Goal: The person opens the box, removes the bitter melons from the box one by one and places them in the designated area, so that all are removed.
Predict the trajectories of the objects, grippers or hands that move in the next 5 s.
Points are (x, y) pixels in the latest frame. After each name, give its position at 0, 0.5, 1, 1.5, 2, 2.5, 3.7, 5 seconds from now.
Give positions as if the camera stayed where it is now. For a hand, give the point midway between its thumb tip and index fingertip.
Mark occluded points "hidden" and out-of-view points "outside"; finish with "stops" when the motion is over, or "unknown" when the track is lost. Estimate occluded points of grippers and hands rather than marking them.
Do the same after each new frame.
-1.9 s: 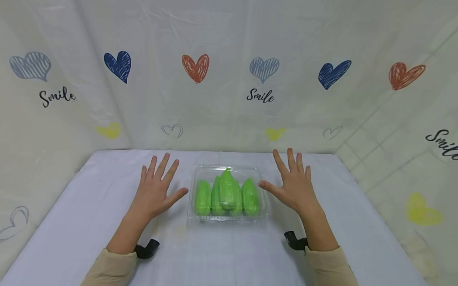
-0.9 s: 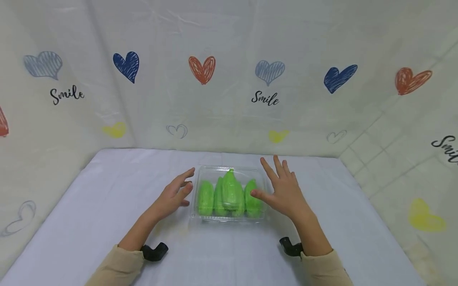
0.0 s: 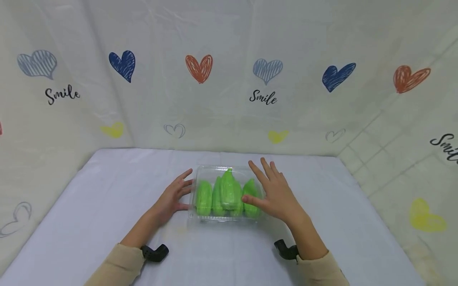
left hand: (196, 177) (197, 179) (199, 181) (201, 184) stops

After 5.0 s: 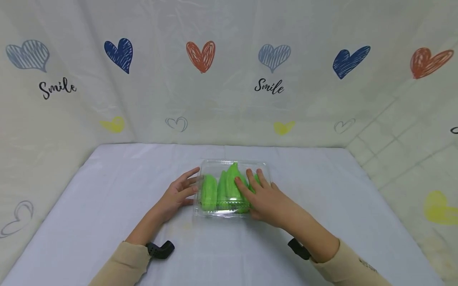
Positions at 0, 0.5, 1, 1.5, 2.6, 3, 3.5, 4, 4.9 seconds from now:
left hand: (206, 179) (205, 179) (206, 179) (208, 187) (213, 191) (213, 190) (212, 190) (209, 185) (210, 189)
right hand: (253, 196) (255, 194) (258, 193) (257, 194) (235, 200) (236, 200) (235, 198) (238, 194) (244, 184)

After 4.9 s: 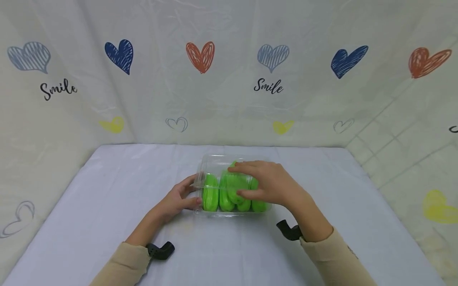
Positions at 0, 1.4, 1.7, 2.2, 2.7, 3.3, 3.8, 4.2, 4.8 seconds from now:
clear plastic clamshell box: (235, 187) (235, 184) (235, 182) (235, 181) (235, 180) stops
right hand: (243, 184) (272, 160) (275, 156) (279, 151) (279, 150) stops

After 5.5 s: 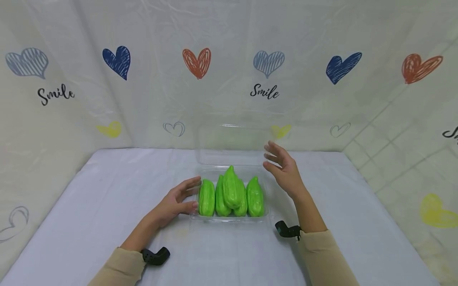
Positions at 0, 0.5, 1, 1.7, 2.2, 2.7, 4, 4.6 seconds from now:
right hand: (277, 153) (277, 154) (275, 157) (273, 161) (272, 165) (273, 166) (245, 169) (235, 177)

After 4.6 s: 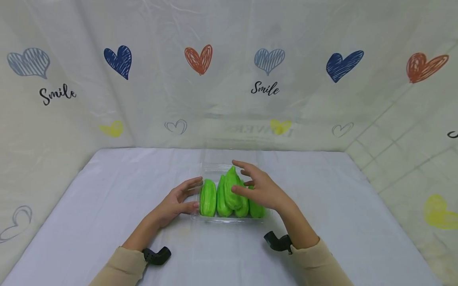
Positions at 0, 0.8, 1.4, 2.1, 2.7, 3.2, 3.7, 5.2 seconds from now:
green bitter melon: (233, 189) (232, 188) (232, 187) (234, 182) (244, 175) (250, 171) (256, 169) (267, 166)
right hand: (241, 176) (237, 183) (235, 189) (238, 183) (250, 175) (255, 172) (262, 168) (274, 163)

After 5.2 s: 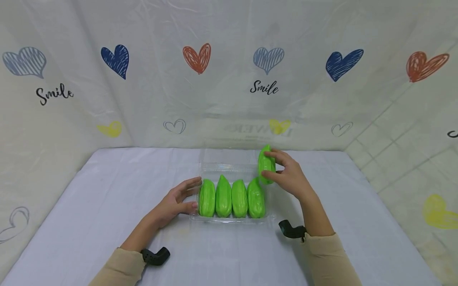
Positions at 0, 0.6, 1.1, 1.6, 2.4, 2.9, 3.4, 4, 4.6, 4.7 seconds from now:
green bitter melon: (266, 165) (271, 163) (274, 160) (277, 159) hidden hidden hidden (280, 166) stops
right hand: (273, 163) (278, 160) (280, 158) (284, 157) unknown

